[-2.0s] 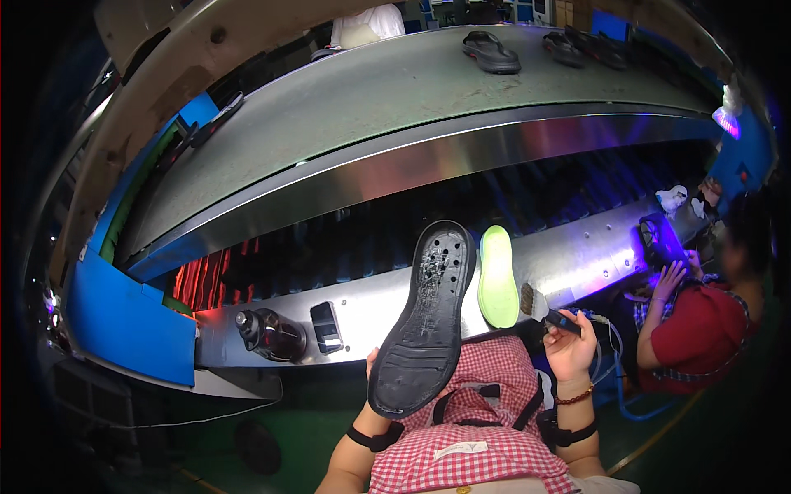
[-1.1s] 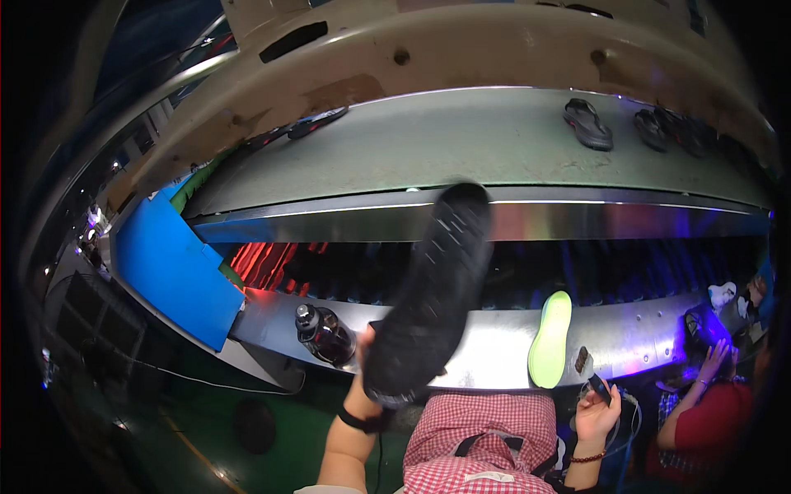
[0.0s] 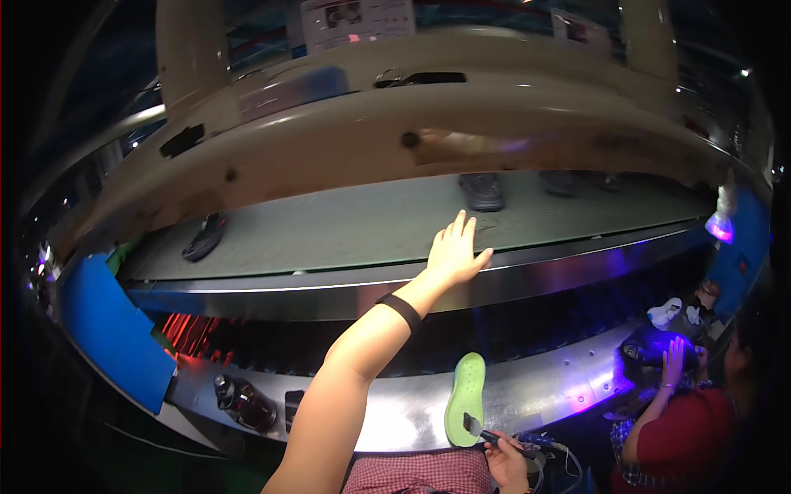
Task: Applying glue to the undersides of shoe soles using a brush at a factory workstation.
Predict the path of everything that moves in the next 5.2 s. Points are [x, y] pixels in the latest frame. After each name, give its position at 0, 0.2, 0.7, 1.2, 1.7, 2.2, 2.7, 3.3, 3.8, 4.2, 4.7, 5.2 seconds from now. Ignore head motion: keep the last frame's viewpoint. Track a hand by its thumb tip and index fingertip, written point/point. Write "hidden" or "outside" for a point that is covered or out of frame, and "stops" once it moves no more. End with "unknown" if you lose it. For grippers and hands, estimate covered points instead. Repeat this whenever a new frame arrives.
black shoe sole: [482, 190] [482, 190] [482, 190] [482, 190] [450, 225] [400, 316] [391, 445] [397, 443] [386, 415] [393, 437] [382, 427] [366, 411]
glue brush with tube: [491, 437] [487, 439] [479, 443] [475, 451] [490, 452] [515, 441] [470, 440] [435, 406] [409, 449] [425, 423] [409, 467] [415, 459]
left hand: [489, 252]/[469, 217] [502, 248]/[489, 209] [494, 260]/[499, 218] [495, 250]/[476, 198] [440, 230]/[420, 236] [370, 376]/[403, 343] [351, 423]/[422, 424] [352, 419]/[419, 415] [343, 407]/[392, 397] [347, 414]/[399, 409] [337, 408]/[394, 399] [317, 402]/[384, 385]
right hand: [501, 440]/[495, 433] [482, 446]/[482, 438] [485, 448]/[479, 441] [481, 451]/[479, 446] [492, 453]/[491, 445] [517, 446]/[518, 436] [474, 444]/[470, 431] [430, 408]/[428, 398] [392, 447]/[392, 437] [410, 431]/[410, 419] [397, 473]/[389, 463] [410, 469]/[405, 459]

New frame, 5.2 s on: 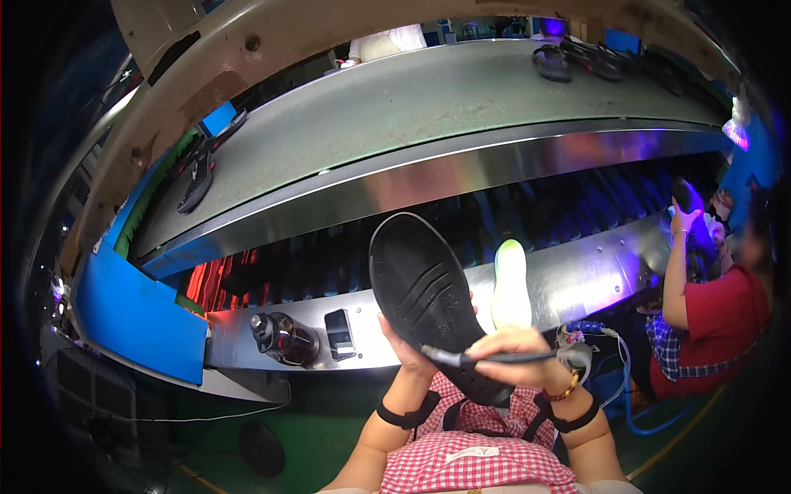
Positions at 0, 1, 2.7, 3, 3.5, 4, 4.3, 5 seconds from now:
black shoe sole: [435, 309] [400, 297] [398, 279] [396, 268] [430, 252] [492, 319] [483, 339] [467, 343]
glue brush with tube: [488, 358] [511, 358] [497, 362] [487, 380] [496, 380] [505, 381] [519, 378] [538, 367]
left hand: [371, 314]/[439, 280] [335, 315]/[392, 265] [361, 358]/[414, 294] [370, 338]/[434, 288] [391, 319]/[446, 294] [454, 335]/[476, 336] [454, 342]/[476, 344] [392, 348]/[416, 343]
right hand: [484, 371]/[478, 360] [504, 371]/[501, 356] [501, 370]/[497, 354] [483, 393]/[480, 376] [495, 396]/[482, 386] [509, 396]/[490, 391] [520, 390]/[502, 385] [535, 372]/[526, 362]

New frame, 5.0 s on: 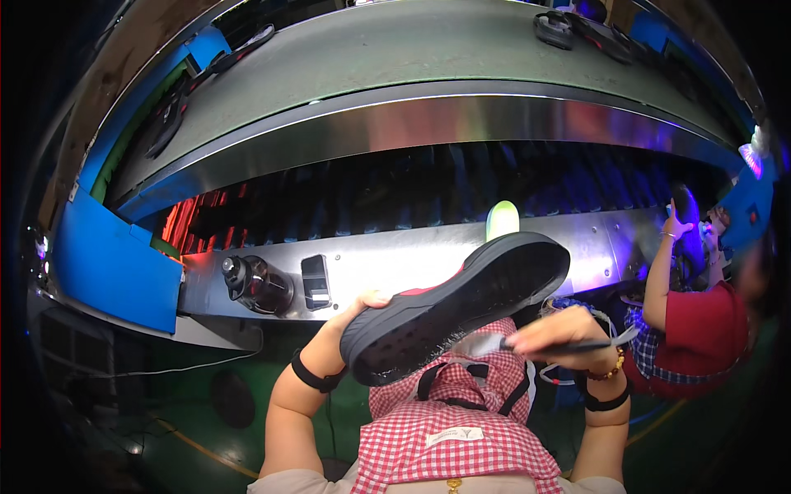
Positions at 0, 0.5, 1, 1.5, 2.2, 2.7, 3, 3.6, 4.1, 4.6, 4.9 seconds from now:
black shoe sole: [455, 309] [441, 302] [446, 303] [431, 289] [410, 265] [395, 258] [404, 244] [424, 204] [505, 230] [498, 296] [488, 309]
glue brush with tube: [529, 346] [530, 344] [493, 297] [482, 336] [489, 331] [506, 334] [507, 333] [489, 362] [488, 359] [495, 365] [513, 363]
left hand: [371, 305]/[398, 301] [339, 290]/[374, 287] [392, 265]/[455, 263] [353, 267]/[428, 244] [307, 272]/[381, 209] [287, 287]/[365, 197] [289, 271]/[381, 192] [351, 289]/[440, 253] [409, 282]/[452, 269] [456, 287]/[476, 294] [457, 300]/[472, 313]
right hand: [525, 350]/[518, 339] [524, 361]/[517, 348] [481, 299]/[477, 287] [473, 347]/[468, 332] [477, 343]/[474, 328] [503, 353]/[495, 333] [503, 347]/[498, 329] [477, 366]/[471, 347] [488, 378]/[476, 367] [506, 380]/[488, 373] [523, 369]/[501, 366]

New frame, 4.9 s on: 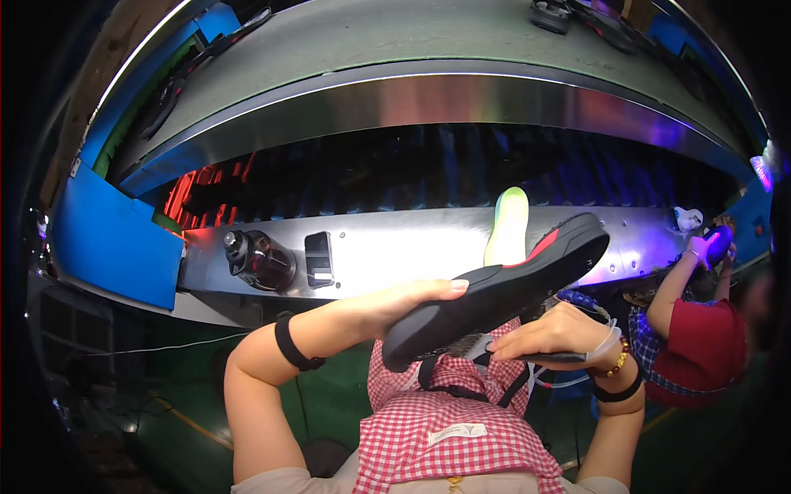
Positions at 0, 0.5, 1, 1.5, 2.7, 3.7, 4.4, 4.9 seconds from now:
black shoe sole: [497, 294] [482, 301] [467, 300] [479, 278] [440, 259] [178, 94] stops
glue brush with tube: [517, 353] [535, 336] [558, 320] [525, 287] [536, 296] [524, 273] [526, 282] [526, 284]
left hand: [462, 283]/[476, 298] [441, 292]/[455, 312] [413, 298]/[433, 312] [430, 282]/[456, 289] [392, 291]/[422, 288] [438, 63]/[436, 69] [515, 74]/[494, 55] [519, 77]/[493, 59]
right hand: [525, 361]/[504, 356] [548, 346]/[523, 344] [554, 334]/[541, 326] [519, 295]/[510, 284] [580, 280]/[560, 284] [551, 274]/[530, 270] [526, 287]/[522, 275] [520, 290]/[521, 280]

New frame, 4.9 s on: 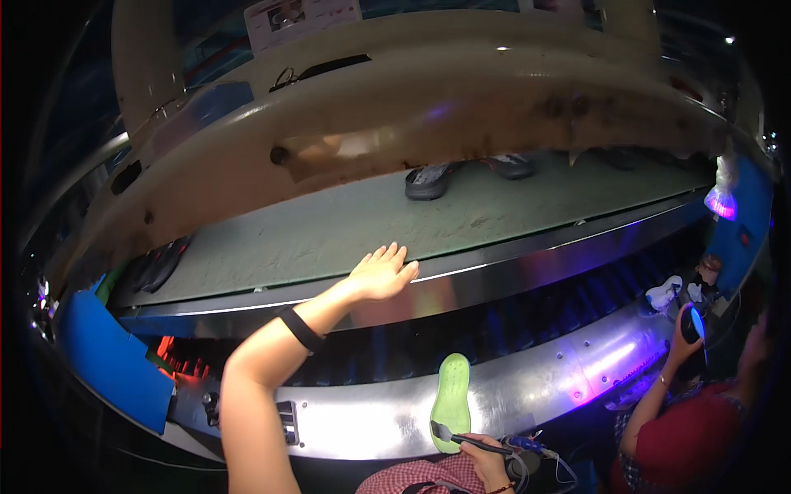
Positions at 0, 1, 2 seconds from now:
black shoe sole: [428, 180] [288, 299] [377, 445]
glue brush with tube: [468, 440] [479, 431] [421, 439]
left hand: [415, 267]/[398, 249] [268, 333]/[266, 321] [339, 427]/[393, 423]
right hand: [462, 446]/[464, 437] [476, 435]/[480, 427] [415, 442]/[415, 432]

